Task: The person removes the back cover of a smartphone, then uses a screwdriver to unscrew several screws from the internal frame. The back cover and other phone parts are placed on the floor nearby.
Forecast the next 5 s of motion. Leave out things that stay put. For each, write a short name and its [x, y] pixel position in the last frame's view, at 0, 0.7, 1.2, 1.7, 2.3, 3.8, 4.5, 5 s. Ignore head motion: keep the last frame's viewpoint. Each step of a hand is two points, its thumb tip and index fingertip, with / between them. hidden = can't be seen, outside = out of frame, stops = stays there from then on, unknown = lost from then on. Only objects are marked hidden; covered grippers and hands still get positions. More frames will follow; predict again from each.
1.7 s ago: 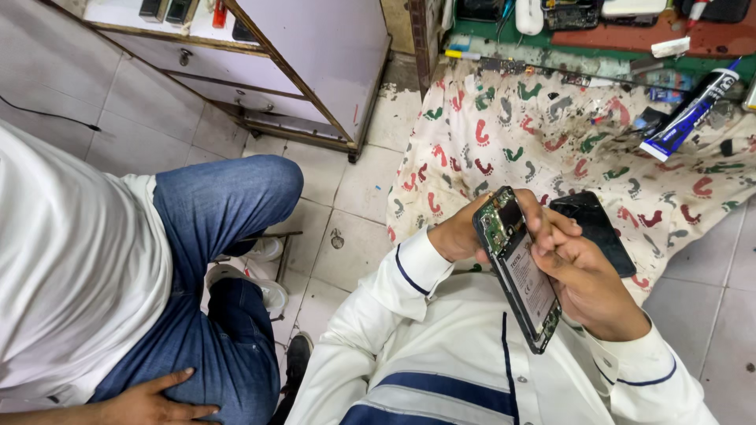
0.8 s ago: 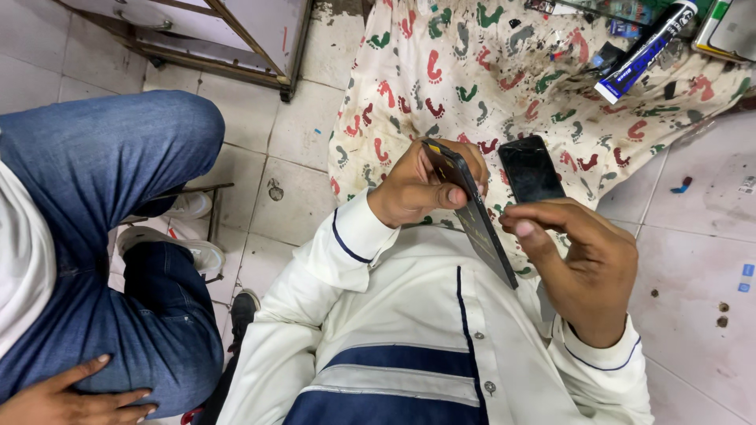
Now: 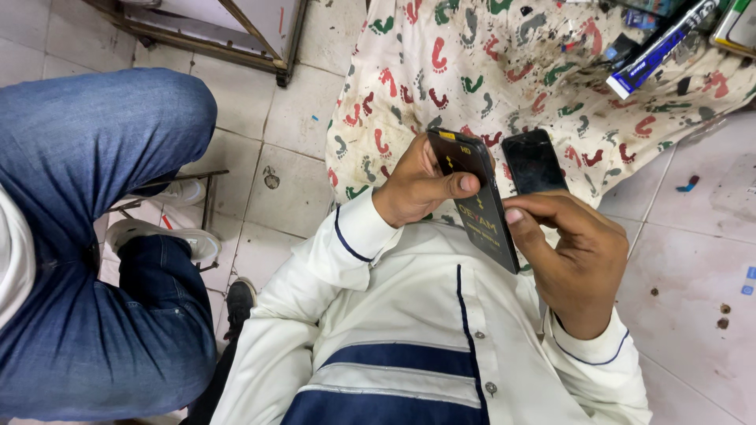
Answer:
opened smartphone with exposed battery: [475, 201] [475, 192] [472, 189] [473, 188] [474, 186] [434, 151] [405, 146] [395, 147]
left hand: [474, 185]/[485, 169] [472, 171]/[481, 161] [469, 169]/[476, 164] [471, 167]/[482, 160] [476, 162]/[487, 151] [384, 115]/[461, 117] [383, 92]/[447, 114] [376, 87]/[436, 105]
right hand: [511, 211]/[509, 204] [511, 199]/[507, 192] [509, 197]/[508, 188] [512, 197]/[508, 189] [514, 190]/[507, 184] [442, 229]/[447, 185] [560, 177]/[567, 160] outside

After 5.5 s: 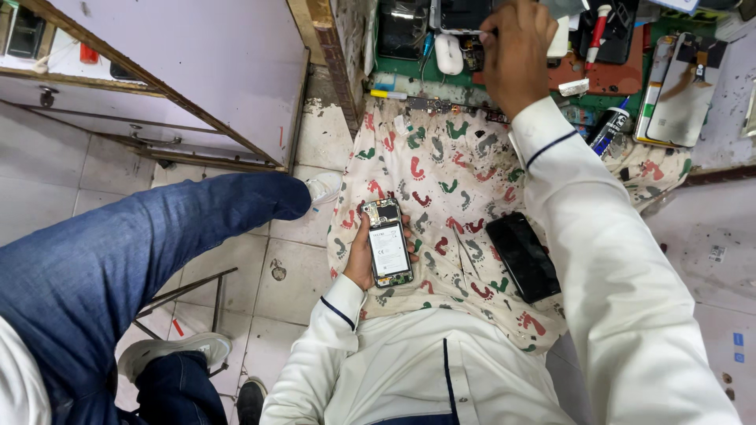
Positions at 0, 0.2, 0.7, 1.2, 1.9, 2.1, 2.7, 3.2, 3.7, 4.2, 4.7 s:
opened smartphone with exposed battery: [387, 242] [386, 242] [379, 239] [357, 234] [364, 224] [363, 225] [399, 232] [410, 238] [399, 244] [401, 249] [404, 247]
black phone back cover: [463, 14] [475, 41] [460, 210] [429, 230] stops
small black speaker cover piece: hidden hidden hidden hidden [434, 217] [437, 216] [501, 241] [462, 305] stops
left hand: [362, 198]/[417, 204] [362, 195]/[417, 201] [350, 196]/[407, 196] [324, 196]/[383, 191] [330, 200]/[389, 190] [328, 205]/[383, 189] [370, 209]/[424, 186] [379, 225]/[429, 192] [374, 246]/[417, 205] stops
right hand: [482, 18]/[479, 14] [497, 75]/[496, 71] [489, 267]/[488, 263] [451, 278]/[446, 267] [412, 216]/[425, 212] [430, 207]/[440, 206] [512, 240]/[507, 222] [470, 300]/[474, 310] [469, 304]/[468, 311] [470, 309]/[472, 318] [467, 310]/[464, 316]

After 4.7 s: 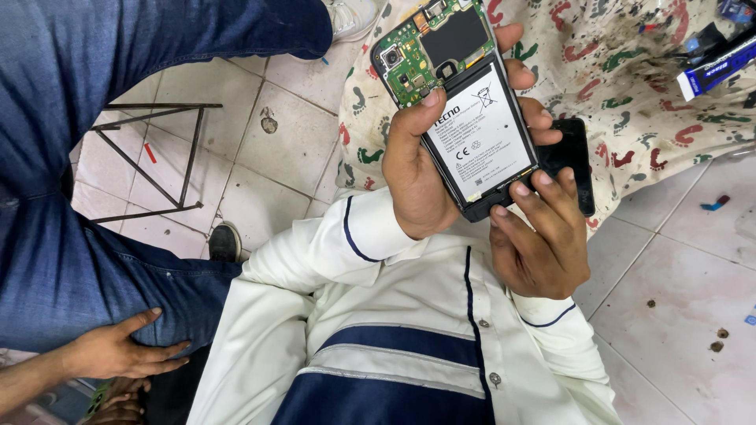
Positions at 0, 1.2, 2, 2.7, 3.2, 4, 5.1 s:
opened smartphone with exposed battery: [458, 109] [527, 197] [529, 196] [510, 209] [503, 208] [527, 197] [527, 206]
small black speaker cover piece: [499, 197] [561, 152] [561, 156] [550, 152] [543, 149] [566, 156] [547, 173]
left hand: [427, 97]/[499, 56] [546, 168]/[562, 121] [546, 164]/[544, 135] [547, 157]/[549, 133] [542, 152]/[547, 127] [537, 165]/[542, 150] [543, 185]/[552, 156]
right hand: [497, 207]/[497, 212] [585, 158]/[637, 126] [573, 172]/[598, 164] [565, 164]/[578, 154] [560, 166]/[574, 152] [562, 185]/[599, 170] [566, 174]/[582, 168]

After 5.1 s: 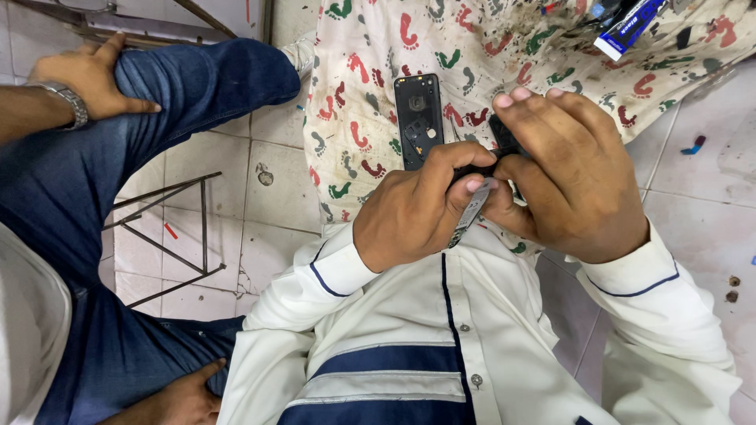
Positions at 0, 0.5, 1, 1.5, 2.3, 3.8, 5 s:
opened smartphone with exposed battery: [470, 207] [471, 211] [466, 213] [461, 213] [462, 209] [476, 219] [433, 194]
small black speaker cover piece: [478, 171] [481, 174] [476, 179] [467, 169] [468, 192] [476, 217] [465, 140]
left hand: [478, 184]/[479, 154] [481, 186]/[482, 155] [480, 194]/[463, 162] [478, 187]/[449, 162] [491, 205]/[448, 182] [485, 222]/[463, 192] [430, 119]/[461, 121]
right hand: [497, 168]/[507, 159] [502, 171]/[518, 168] [503, 187]/[530, 180] [498, 213]/[520, 166] [503, 202]/[518, 192] [500, 218]/[516, 199] [478, 155]/[479, 108]

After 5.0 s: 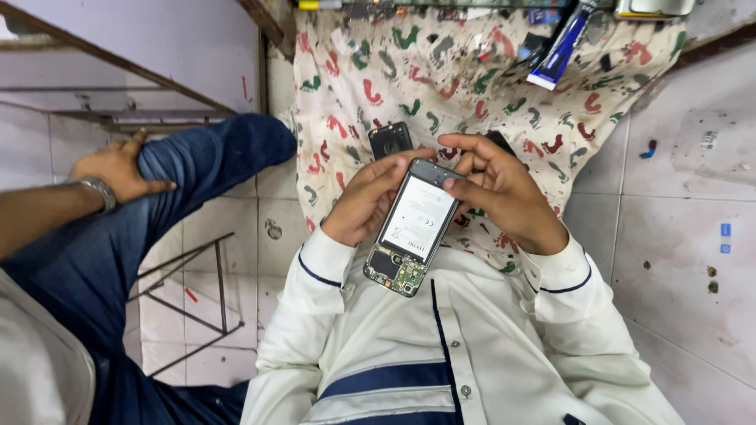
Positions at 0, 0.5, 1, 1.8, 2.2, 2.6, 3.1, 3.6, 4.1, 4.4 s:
opened smartphone with exposed battery: [415, 227] [379, 217] [402, 215] [430, 219] [432, 218] [437, 228] [424, 216] [410, 213] [408, 213] [403, 212]
small black speaker cover piece: [435, 175] [391, 163] [410, 163] [434, 165] [440, 164] [448, 172] [433, 165] [416, 160] [413, 160] [408, 158]
red and white screwdriver: hidden hidden hidden [511, 123] [516, 132] [564, 115] [507, 102] outside outside outside
small silver metal plate: hidden hidden outside [449, 154] [450, 156] [458, 163] [468, 125] outside stops
left hand: [401, 162]/[430, 159] [377, 156]/[397, 155] [403, 157]/[412, 148] [451, 171]/[444, 173] [450, 176]/[448, 174] [460, 181]/[453, 184] [441, 168]/[444, 155] [406, 162]/[420, 148] [401, 164]/[416, 150] [394, 163]/[409, 147]

